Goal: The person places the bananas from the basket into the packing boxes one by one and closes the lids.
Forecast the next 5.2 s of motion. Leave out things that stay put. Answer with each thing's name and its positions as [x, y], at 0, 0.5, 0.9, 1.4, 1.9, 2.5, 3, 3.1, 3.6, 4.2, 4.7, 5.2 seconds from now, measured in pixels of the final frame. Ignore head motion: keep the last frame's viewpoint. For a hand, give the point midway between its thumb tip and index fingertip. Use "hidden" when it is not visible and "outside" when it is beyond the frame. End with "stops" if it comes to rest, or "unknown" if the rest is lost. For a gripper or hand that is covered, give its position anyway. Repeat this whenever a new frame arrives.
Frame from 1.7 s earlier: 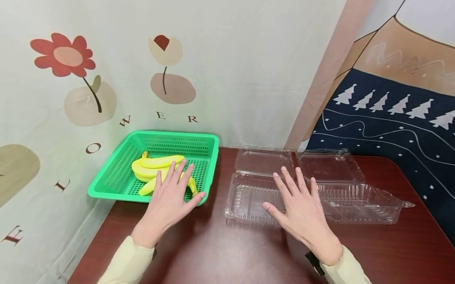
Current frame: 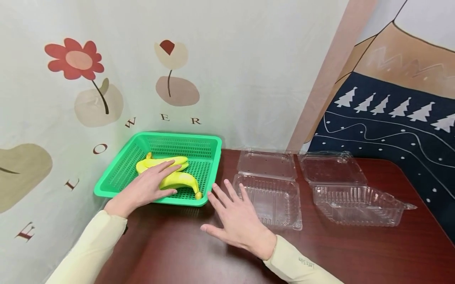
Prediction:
yellow banana: [178, 179] [179, 181] [181, 180] [183, 177] [188, 168] [200, 156] [219, 158] [225, 159] [251, 167] [269, 180] [277, 188] [276, 191]
left hand: [171, 179] [174, 182] [177, 181] [173, 178] [174, 170] [182, 161] [201, 159] [207, 160] [235, 168] [255, 179] [262, 187] [266, 189]

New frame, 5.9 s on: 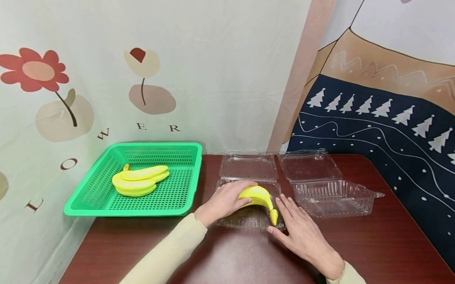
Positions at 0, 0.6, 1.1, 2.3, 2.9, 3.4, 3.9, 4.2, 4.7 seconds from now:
yellow banana: [254, 193] [253, 195] [252, 197] [247, 201] stops
clear plastic clamshell box: [250, 210] [250, 210] [250, 210] [250, 210] [250, 210] [248, 206] [248, 189] stops
left hand: [249, 193] [248, 195] [243, 192] [217, 172] [216, 170] [216, 170] [213, 168] [212, 170] [209, 167]
right hand: [267, 214] [267, 215] [266, 206] [264, 176] unknown

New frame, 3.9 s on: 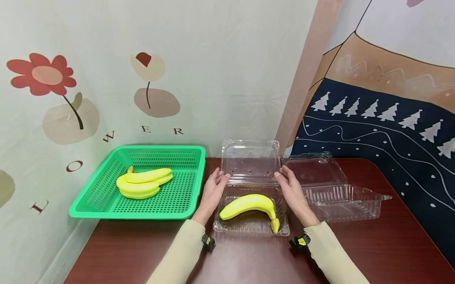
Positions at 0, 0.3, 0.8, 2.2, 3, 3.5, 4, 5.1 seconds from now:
clear plastic clamshell box: [251, 192] [250, 194] [250, 196] [250, 203] [251, 215] stops
left hand: [216, 171] [215, 173] [212, 170] [205, 181] [208, 189] [210, 202] [211, 212] [211, 218]
right hand: [274, 169] [274, 169] [277, 171] [282, 182] [283, 193] [280, 206] [278, 216] [279, 218]

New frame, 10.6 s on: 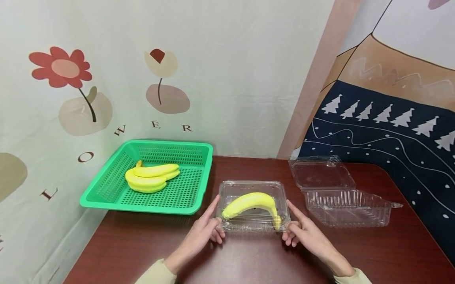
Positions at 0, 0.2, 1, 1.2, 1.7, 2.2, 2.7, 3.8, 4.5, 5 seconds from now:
left hand: [213, 208] [209, 209] [214, 224] [214, 226] [215, 226] [217, 224] [215, 227] [215, 218] [226, 221] [227, 213]

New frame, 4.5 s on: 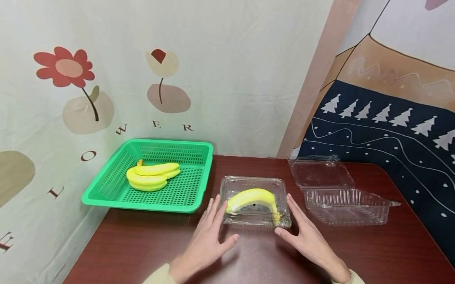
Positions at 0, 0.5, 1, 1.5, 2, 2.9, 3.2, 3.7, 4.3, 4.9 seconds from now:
yellow banana: [253, 196] [253, 191] [252, 183] [250, 178] stops
clear plastic clamshell box: [255, 204] [254, 198] [253, 191] [250, 184] stops
left hand: [225, 219] [227, 211] [227, 201] [227, 194] [225, 203] [201, 199] [189, 194] [168, 185] [158, 175] [149, 166]
right hand: [275, 212] [273, 207] [272, 193] [270, 185] [271, 194] [254, 205] [244, 207] [220, 212] [195, 217] unknown

